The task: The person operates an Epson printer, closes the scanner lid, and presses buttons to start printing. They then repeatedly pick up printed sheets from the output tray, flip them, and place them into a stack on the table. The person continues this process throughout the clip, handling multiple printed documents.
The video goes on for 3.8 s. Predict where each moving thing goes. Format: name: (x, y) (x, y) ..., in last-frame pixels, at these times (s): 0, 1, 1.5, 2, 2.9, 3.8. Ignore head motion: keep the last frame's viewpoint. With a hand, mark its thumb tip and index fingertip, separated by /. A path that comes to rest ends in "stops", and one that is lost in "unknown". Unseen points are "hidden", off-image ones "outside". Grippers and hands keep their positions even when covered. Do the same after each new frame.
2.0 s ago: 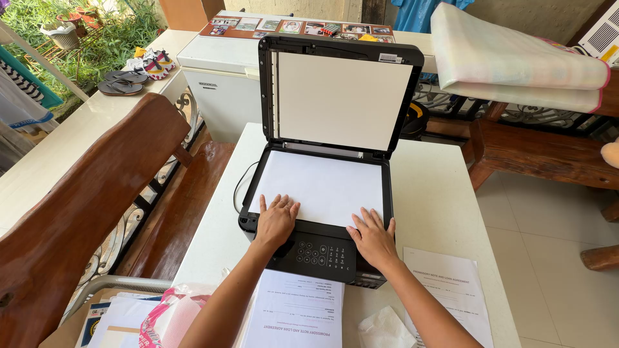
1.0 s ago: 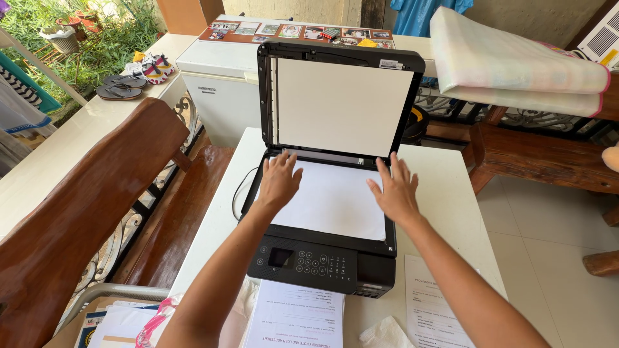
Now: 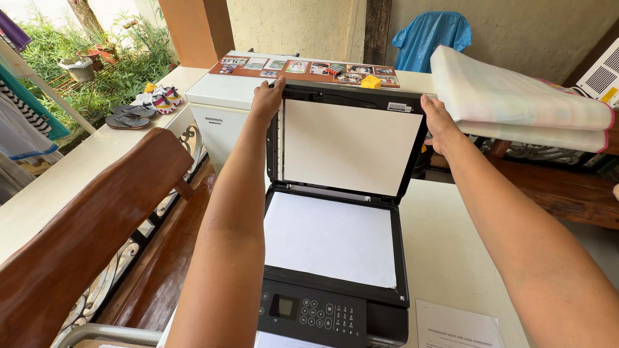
black Epson scanner lid: (346, 141) (341, 161) (335, 192) (334, 213) (328, 234) (328, 234)
left hand: (281, 77)/(266, 82) (237, 134)/(239, 139) (270, 177)/(223, 168) (270, 218)/(221, 202) (259, 269)/(218, 245) (251, 268)/(228, 248)
right hand: (424, 96)/(427, 99) (440, 168)/(448, 157) (417, 205)/(445, 195) (397, 246)/(443, 232) (378, 298)/(425, 278) (379, 301)/(420, 278)

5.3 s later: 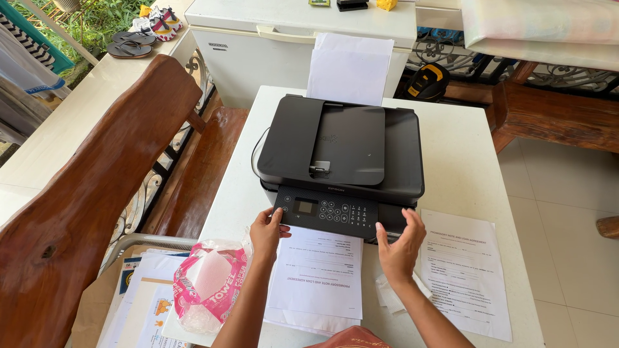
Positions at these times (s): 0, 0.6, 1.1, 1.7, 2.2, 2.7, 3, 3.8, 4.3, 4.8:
crumpled white tissue: (395, 294) (395, 294) (395, 294) (395, 294) (395, 294) (395, 294) (395, 294) (405, 335) stops
left hand: (279, 209)/(278, 208) (279, 213)/(280, 213) (283, 213)/(283, 210) (288, 205)/(284, 208) (289, 199)/(288, 209) (294, 202)/(292, 211) (311, 224)/(309, 225) (347, 258)/(346, 257) (289, 251)/(278, 237) (292, 253)/(280, 240)
right hand: (377, 227)/(404, 212) (367, 234)/(361, 239) (365, 233)/(358, 239) (364, 221)/(352, 227) (362, 215)/(349, 218) (353, 219)/(347, 225) (385, 272)/(391, 256) (395, 318)/(402, 311) (358, 285)/(363, 273) (353, 286)/(361, 275)

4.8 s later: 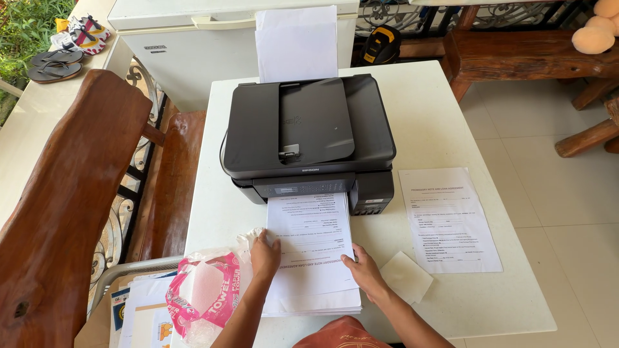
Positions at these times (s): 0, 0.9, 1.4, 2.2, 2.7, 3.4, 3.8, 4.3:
promissory note sheet: (448, 218) (452, 225) (457, 222) (461, 216) (461, 216) (461, 216) (461, 216) hidden
promissory note sheet: (310, 244) (316, 249) (316, 249) (316, 249) (313, 248) (316, 281) (350, 259) (495, 167)
left hand: (278, 242)/(264, 232) (434, 271)/(421, 250) (432, 283)/(428, 263) (309, 301)/(294, 304) (305, 283)/(303, 285) (287, 305)/(282, 313) (334, 249)/(334, 236) (441, 235)/(431, 220)
right hand: (342, 259)/(349, 247) (477, 242)/(496, 240) (484, 240)/(491, 244) (382, 275)/(379, 257) (370, 291)/(363, 275) (369, 278)/(363, 260) (383, 231)/(378, 216) (520, 193)/(517, 183)

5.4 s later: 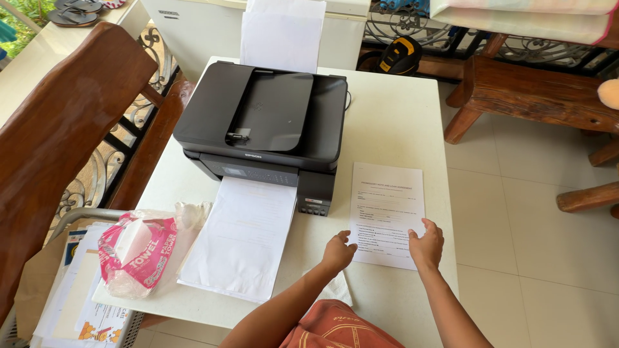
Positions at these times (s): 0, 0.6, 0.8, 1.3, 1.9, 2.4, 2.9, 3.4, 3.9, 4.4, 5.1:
letterhead sheet with yellow highlights: (241, 236) (241, 236) (241, 236) (241, 236) (234, 236) (260, 217) (368, 166) (440, 212) (390, 212) (389, 216) (343, 244)
left hand: (354, 246)/(348, 232) (213, 278)/(211, 269) (196, 291)/(194, 283) (187, 283)/(178, 276) (180, 254)/(179, 261) (166, 188)/(176, 173) (286, 198)/(256, 172) (388, 217)/(388, 205) (356, 234)/(355, 231) (332, 235)/(329, 227) (176, 271)/(177, 268)
right hand: (410, 232)/(423, 220) (266, 281)/(265, 267) (253, 299)/(249, 274) (255, 299)/(248, 274) (260, 284)/(256, 250) (276, 255)/(278, 234) (398, 197)/(395, 190) (418, 206)/(414, 203) (381, 242)/(385, 222) (368, 243)/(372, 229) (252, 300)/(246, 273)

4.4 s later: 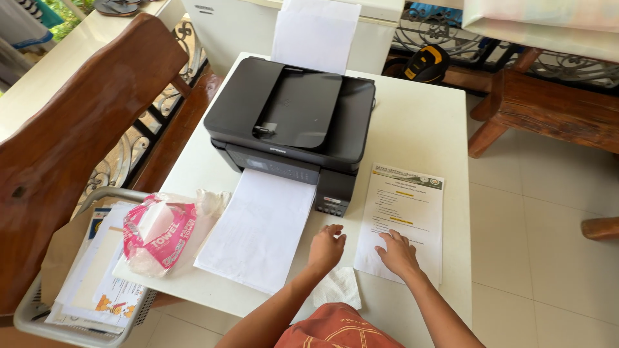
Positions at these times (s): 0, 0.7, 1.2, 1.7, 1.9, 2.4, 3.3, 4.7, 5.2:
letterhead sheet with yellow highlights: (402, 222) (358, 244) (358, 244) (358, 244) (358, 244) (358, 244) hidden hidden hidden
certificate sheet: (259, 228) (259, 228) (243, 230) (234, 228) (218, 226) (305, 192) (405, 223) (330, 247) (330, 247)
blank white sheet: hidden hidden hidden hidden (253, 238) (253, 238) (253, 238) (253, 238) (244, 222)
left hand: (342, 237)/(339, 229) (187, 259)/(188, 256) (189, 261)/(194, 258) (197, 244)/(195, 233) (186, 219)/(191, 212) (256, 203)/(237, 181) (362, 226)/(361, 218) (192, 254)/(193, 252) (192, 248)/(194, 245)
right hand: (377, 249)/(382, 235) (259, 294)/(255, 267) (261, 292)/(258, 267) (249, 296)/(249, 255) (255, 286)/(254, 245) (371, 197)/(368, 190) (424, 246)/(441, 233) (255, 288)/(250, 262) (255, 283)/(253, 261)

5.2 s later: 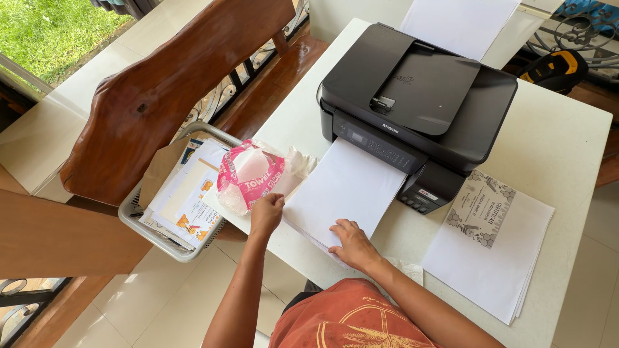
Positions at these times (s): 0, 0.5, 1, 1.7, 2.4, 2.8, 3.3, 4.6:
blank white sheet: (344, 191) (353, 181) (350, 189) (353, 183) (415, 187) (495, 192) (564, 180) outside
left hand: (281, 198)/(281, 196) (283, 189)/(284, 185) (278, 188)/(289, 192) (286, 185)/(300, 187) (355, 176)/(351, 167) (417, 165)/(414, 168) (474, 163)/(473, 160) outside
right hand: (330, 250)/(332, 230) (353, 218)/(354, 221) (331, 231)/(336, 223) (318, 214)/(323, 202) (467, 162)/(464, 159) outside (602, 218)/(601, 205) outside

